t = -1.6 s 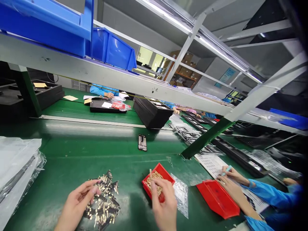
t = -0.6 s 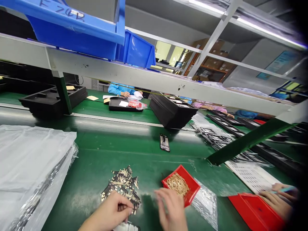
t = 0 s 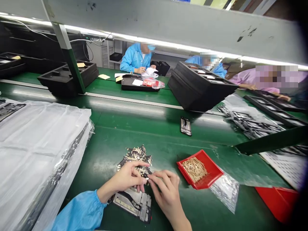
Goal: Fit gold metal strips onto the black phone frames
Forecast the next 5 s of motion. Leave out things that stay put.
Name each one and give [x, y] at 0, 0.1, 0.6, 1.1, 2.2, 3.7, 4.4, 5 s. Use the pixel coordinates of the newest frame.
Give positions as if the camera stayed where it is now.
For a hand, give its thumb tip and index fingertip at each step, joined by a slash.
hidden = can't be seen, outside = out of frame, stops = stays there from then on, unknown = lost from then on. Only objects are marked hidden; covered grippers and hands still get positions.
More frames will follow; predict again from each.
black phone frame: [132, 203] [132, 203] [135, 196] [135, 196] [143, 156] [136, 155] stops
thin black and gold strip: [148, 178] [148, 179] [142, 192] [142, 191] hidden hidden hidden hidden
left hand: [150, 183]/[150, 167] [150, 183]/[149, 167] [131, 216]/[137, 185] [130, 218]/[135, 184] [139, 171]/[140, 150] [135, 158]/[135, 153] [130, 160]/[130, 167] [131, 161]/[130, 169]
right hand: [153, 179]/[150, 177] [153, 179]/[149, 178] [146, 192]/[147, 200] [146, 192]/[146, 198] [148, 157]/[146, 158] [148, 160]/[146, 161] [147, 161]/[147, 162] [147, 162]/[148, 164]

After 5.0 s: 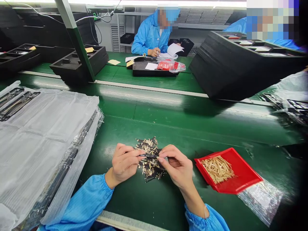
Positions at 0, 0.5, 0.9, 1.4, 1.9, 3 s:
left hand: [141, 154]/[139, 163] [140, 154]/[141, 162] [138, 151]/[149, 154] [141, 151]/[145, 152] [140, 152]/[146, 154] [136, 150]/[149, 152]
right hand: [159, 157]/[160, 159] [159, 156]/[160, 159] [159, 158]/[155, 153] [157, 160]/[156, 155] [160, 160]/[158, 160] [155, 157]/[156, 153]

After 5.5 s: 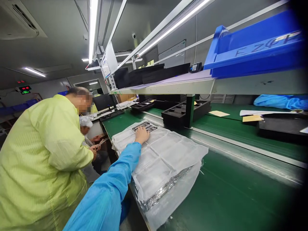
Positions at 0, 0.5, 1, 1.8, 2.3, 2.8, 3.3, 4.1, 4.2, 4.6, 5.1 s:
black phone frame: [147, 129] [147, 129] [176, 129] outside stops
left hand: [149, 133]/[145, 129] [149, 130]/[144, 127] [160, 126]/[162, 125] outside outside outside outside outside outside unknown

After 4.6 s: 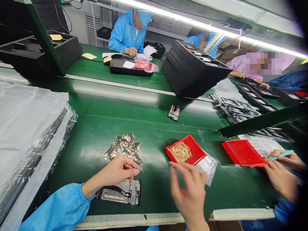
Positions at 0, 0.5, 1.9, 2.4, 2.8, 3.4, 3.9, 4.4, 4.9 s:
black phone frame: [120, 192] [120, 192] [120, 192] [120, 192] [120, 192] [121, 192] [124, 186] [128, 154] [127, 156]
thin black and gold strip: [140, 171] [138, 171] [130, 179] [130, 180] [131, 181] hidden hidden hidden hidden
left hand: [140, 172]/[141, 174] [137, 172]/[139, 176] [127, 148]/[131, 150] [128, 149]/[131, 151] [128, 150]/[131, 151] [125, 166]/[122, 164] [116, 188]/[113, 188] [130, 149]/[129, 147] [128, 151]/[128, 146]
right hand: [173, 170]/[170, 164] [160, 168]/[157, 167] [132, 180]/[133, 184] [132, 180]/[134, 185] [132, 181]/[133, 185] [135, 183]/[138, 178] [138, 180]/[133, 173] [139, 146]/[138, 145] [140, 147]/[138, 141]

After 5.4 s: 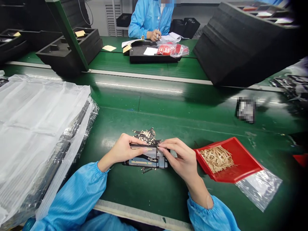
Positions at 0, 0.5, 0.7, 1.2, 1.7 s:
left hand: [147, 150]/[149, 146] [148, 152]/[147, 145] [148, 152]/[143, 150] [148, 154]/[141, 153] [144, 155]/[143, 156]
right hand: [162, 147]/[159, 147] [162, 150]/[159, 151] [162, 150]/[158, 151] [162, 152]/[159, 153] [161, 151]/[162, 152]

